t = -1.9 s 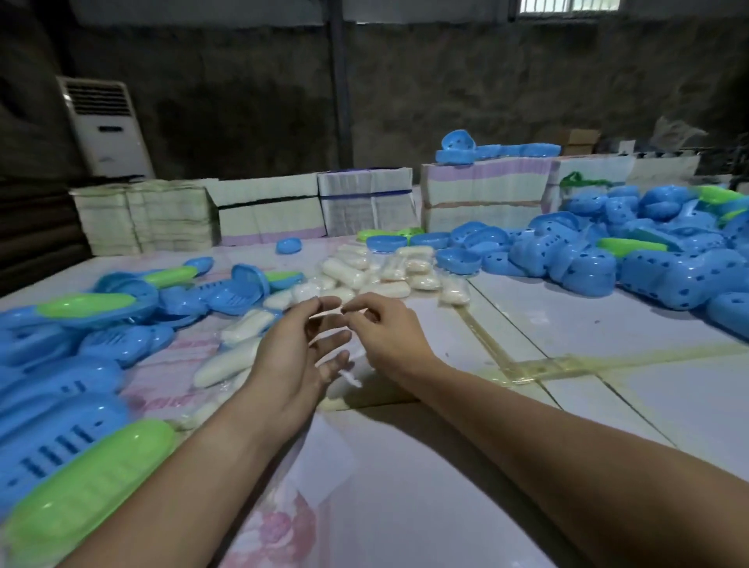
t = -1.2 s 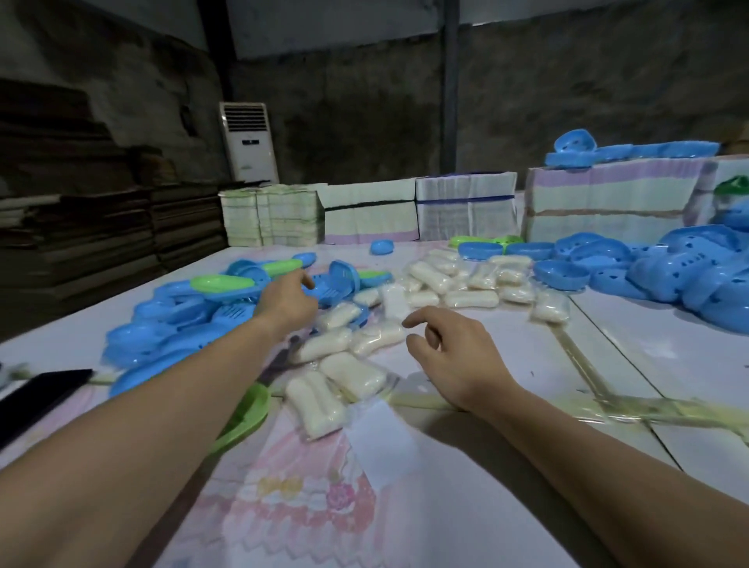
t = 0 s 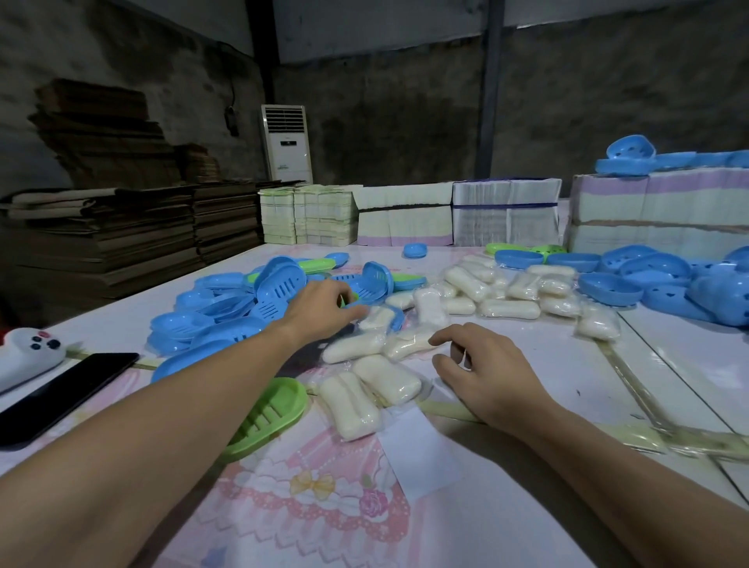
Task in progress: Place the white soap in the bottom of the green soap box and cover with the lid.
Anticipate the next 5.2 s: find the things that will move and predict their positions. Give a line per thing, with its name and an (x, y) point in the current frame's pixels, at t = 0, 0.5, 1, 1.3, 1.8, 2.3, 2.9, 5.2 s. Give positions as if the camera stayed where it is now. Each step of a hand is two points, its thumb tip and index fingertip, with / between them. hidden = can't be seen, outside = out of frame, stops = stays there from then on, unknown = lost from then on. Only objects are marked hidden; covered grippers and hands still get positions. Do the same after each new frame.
green slotted soap box base: (324, 287) (337, 297) (371, 275) (380, 294) (383, 303) (370, 294) (413, 317) (513, 331)
green perforated soap box lid: outside outside outside outside outside outside outside (719, 248)
wrapped white soap bar: (387, 379) (387, 379) (387, 379) (387, 379) (410, 382) (435, 363) (440, 310) (501, 339)
left hand: (365, 305)/(345, 315) (331, 308)/(333, 271) (353, 291)/(354, 251) (381, 310)/(396, 292) (373, 272)/(410, 273) (363, 275)/(401, 273) (422, 287)/(421, 260) (467, 316)/(511, 329)
right hand: (438, 353)/(428, 341) (442, 351)/(432, 338) (444, 354)/(432, 343) (397, 382)/(386, 345) (397, 392)/(422, 373) (454, 360)/(494, 385) (460, 324)/(493, 357) (721, 262)/(703, 233)

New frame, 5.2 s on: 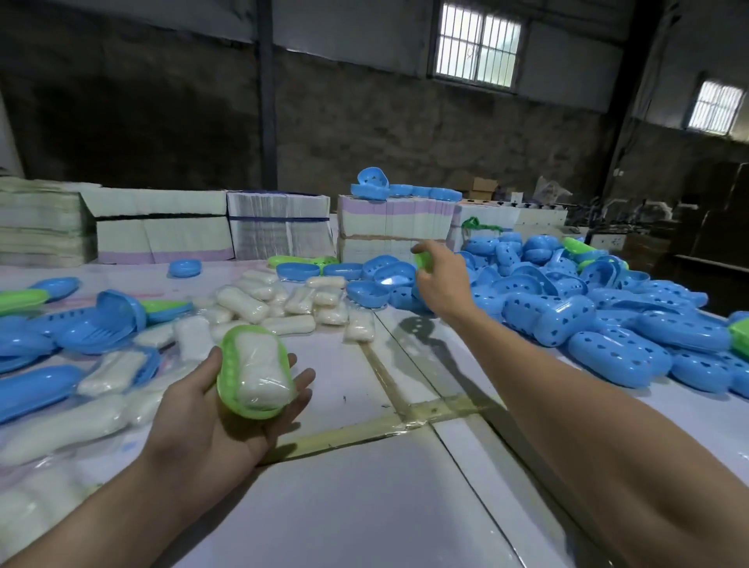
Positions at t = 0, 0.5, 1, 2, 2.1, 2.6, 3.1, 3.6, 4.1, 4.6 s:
green slotted soap box base: (254, 372) (194, 381) (200, 378) (193, 376) (191, 376) (186, 380) (179, 392) (183, 396) (193, 382) (391, 374)
green perforated soap box lid: (424, 260) (241, 367) (212, 387) (215, 370) (214, 370) (204, 375) (195, 387) (197, 392) (199, 382) (407, 364)
wrapped white soap bar: (262, 370) (224, 356) hidden hidden hidden hidden hidden hidden hidden hidden
left hand: (228, 349)/(278, 353) (208, 343)/(262, 338) (217, 334)/(233, 317) (234, 328)/(234, 301) (235, 326)/(235, 300) (233, 326)/(235, 297) (242, 327)/(239, 301) (243, 332)/(244, 306) (223, 313)/(250, 288) (238, 327)/(275, 321)
right hand: (426, 270)/(415, 249) (298, 340)/(273, 305) (240, 343)/(256, 317) (257, 363)/(252, 304) (254, 363)/(254, 301) (252, 365)/(254, 306) (245, 358)/(247, 309) (243, 363)/(253, 305) (235, 361)/(260, 297) (388, 354)/(402, 301)

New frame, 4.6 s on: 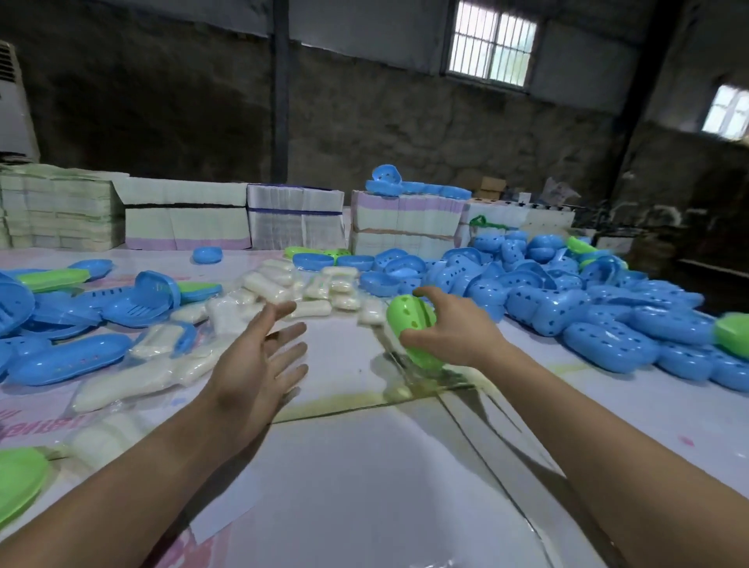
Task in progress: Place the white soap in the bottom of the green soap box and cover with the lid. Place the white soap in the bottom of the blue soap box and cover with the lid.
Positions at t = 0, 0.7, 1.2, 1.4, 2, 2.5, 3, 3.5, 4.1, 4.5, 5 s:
green slotted soap box base: (411, 334) (570, 353) (594, 347) stops
green perforated soap box lid: (421, 330) (573, 344) (595, 339) stops
blue slotted soap box base: (70, 358) (70, 358) (70, 358) (70, 358) (70, 358) (81, 362) (107, 310) (196, 311) (166, 305) (145, 301) (184, 314)
wrapped white soap bar: (226, 316) (226, 316) (226, 316) (226, 316) (226, 316) (226, 316) (226, 316) (229, 312) (233, 307) (236, 304) (244, 272)
left hand: (272, 303)/(303, 299) (265, 314)/(291, 313) (274, 310)/(304, 314) (277, 310)/(317, 325) (241, 299)/(254, 302) (106, 340)/(89, 310) (132, 340)/(80, 294) (194, 289)/(210, 301) unknown
right hand: (399, 333)/(412, 287) (579, 351)/(589, 335) (559, 325)/(561, 311) (458, 298)/(459, 286) (287, 306)/(270, 311) (255, 337)/(242, 330) (254, 346)/(240, 335) (268, 342)/(254, 331) unknown

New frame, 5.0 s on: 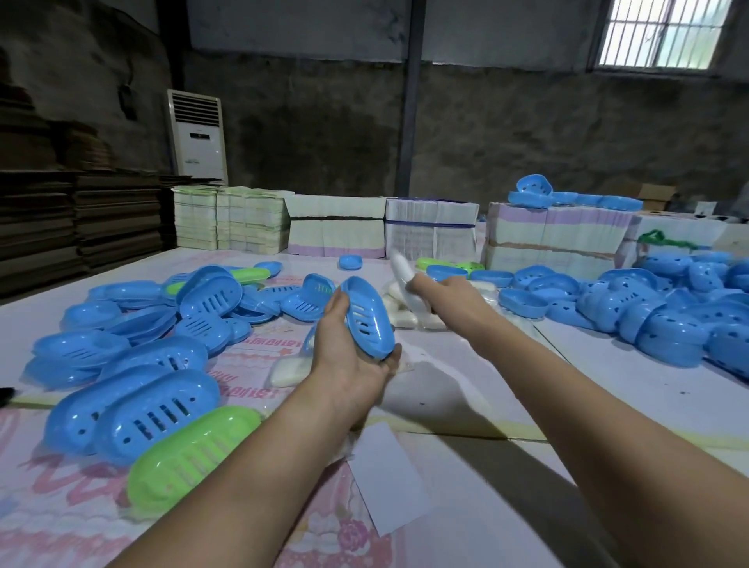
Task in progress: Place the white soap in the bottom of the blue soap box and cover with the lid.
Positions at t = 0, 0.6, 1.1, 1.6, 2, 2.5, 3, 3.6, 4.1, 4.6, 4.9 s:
blue slotted soap box base: (367, 317) (373, 316) (352, 324) (259, 298) (294, 303) (380, 323) (398, 336) (378, 343) (395, 346) (380, 335) (387, 339)
wrapped white soap bar: (408, 282) (375, 309) (349, 318) (257, 292) (294, 298) (378, 319) (396, 335) (379, 341) (398, 344) (373, 328) hidden
blue perforated soap box lid: (522, 303) (522, 303) (522, 303) (522, 303) (522, 303) (521, 302) (491, 285) (406, 305) (420, 305) (403, 331) (405, 332)
left hand: (350, 289)/(376, 295) (353, 296)/(353, 273) (331, 300)/(368, 295) (238, 280)/(258, 266) (279, 283)/(296, 270) (349, 299)/(379, 292) (367, 307)/(394, 306) (368, 320)/(379, 305) (376, 325)/(406, 310) (362, 305)/(405, 312) (375, 297)/(400, 301)
right hand: (408, 283)/(425, 308) (364, 312)/(400, 336) (362, 310)/(365, 322) (322, 328)/(326, 314) (403, 304)/(412, 302) (538, 317)/(529, 308) (502, 288)/(497, 278) (436, 317)/(426, 294) (407, 335)/(437, 287) (400, 340)/(410, 333) (398, 336)/(408, 328)

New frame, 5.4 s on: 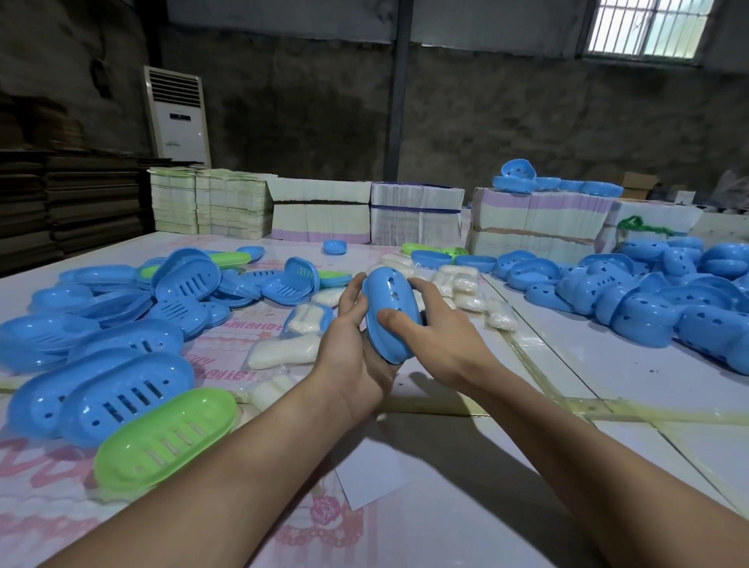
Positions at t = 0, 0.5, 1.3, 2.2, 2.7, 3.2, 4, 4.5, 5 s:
blue slotted soap box base: (379, 317) (378, 316) (375, 312) (382, 319) (548, 340) hidden hidden hidden hidden
blue perforated soap box lid: (393, 314) (392, 313) (398, 308) (393, 317) (572, 332) hidden hidden hidden hidden
left hand: (373, 289)/(373, 267) (376, 287)/(378, 263) (361, 286)/(361, 266) (373, 290)/(378, 269) (392, 275)/(404, 257) unknown
right hand: (381, 307)/(397, 277) (383, 305)/(393, 284) (393, 301)/(405, 278) (385, 307)/(403, 286) (545, 346)/(561, 301) unknown

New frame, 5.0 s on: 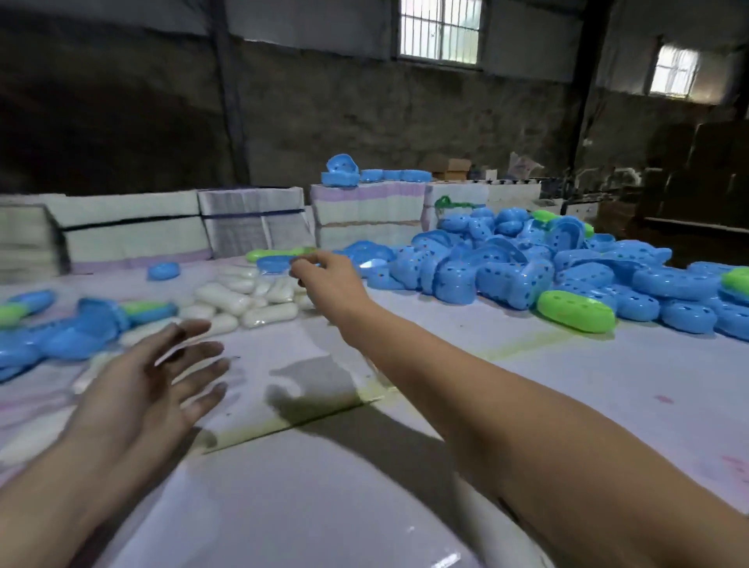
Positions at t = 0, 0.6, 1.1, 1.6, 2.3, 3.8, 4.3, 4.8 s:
blue slotted soap box base: (102, 320) (102, 320) (102, 317) (115, 295) (142, 327) (131, 354) (185, 358) (200, 350)
wrapped white soap bar: hidden (159, 387) (159, 387) (159, 387) (159, 387) (187, 342) (185, 353) (193, 344)
left hand: (182, 322)/(215, 317) (160, 330)/(165, 314) (97, 343)/(92, 337) (91, 301)/(102, 313) (151, 339)/(158, 322) (102, 335)/(128, 337) (167, 330)/(176, 307) (166, 326)/(213, 321)
right hand: (291, 268)/(283, 269) (215, 352)/(197, 347) (203, 369)/(182, 361) (211, 363)/(193, 357) (217, 363)/(197, 352) (204, 350)/(244, 355) (170, 346)/(219, 359) (186, 326)/(242, 356)

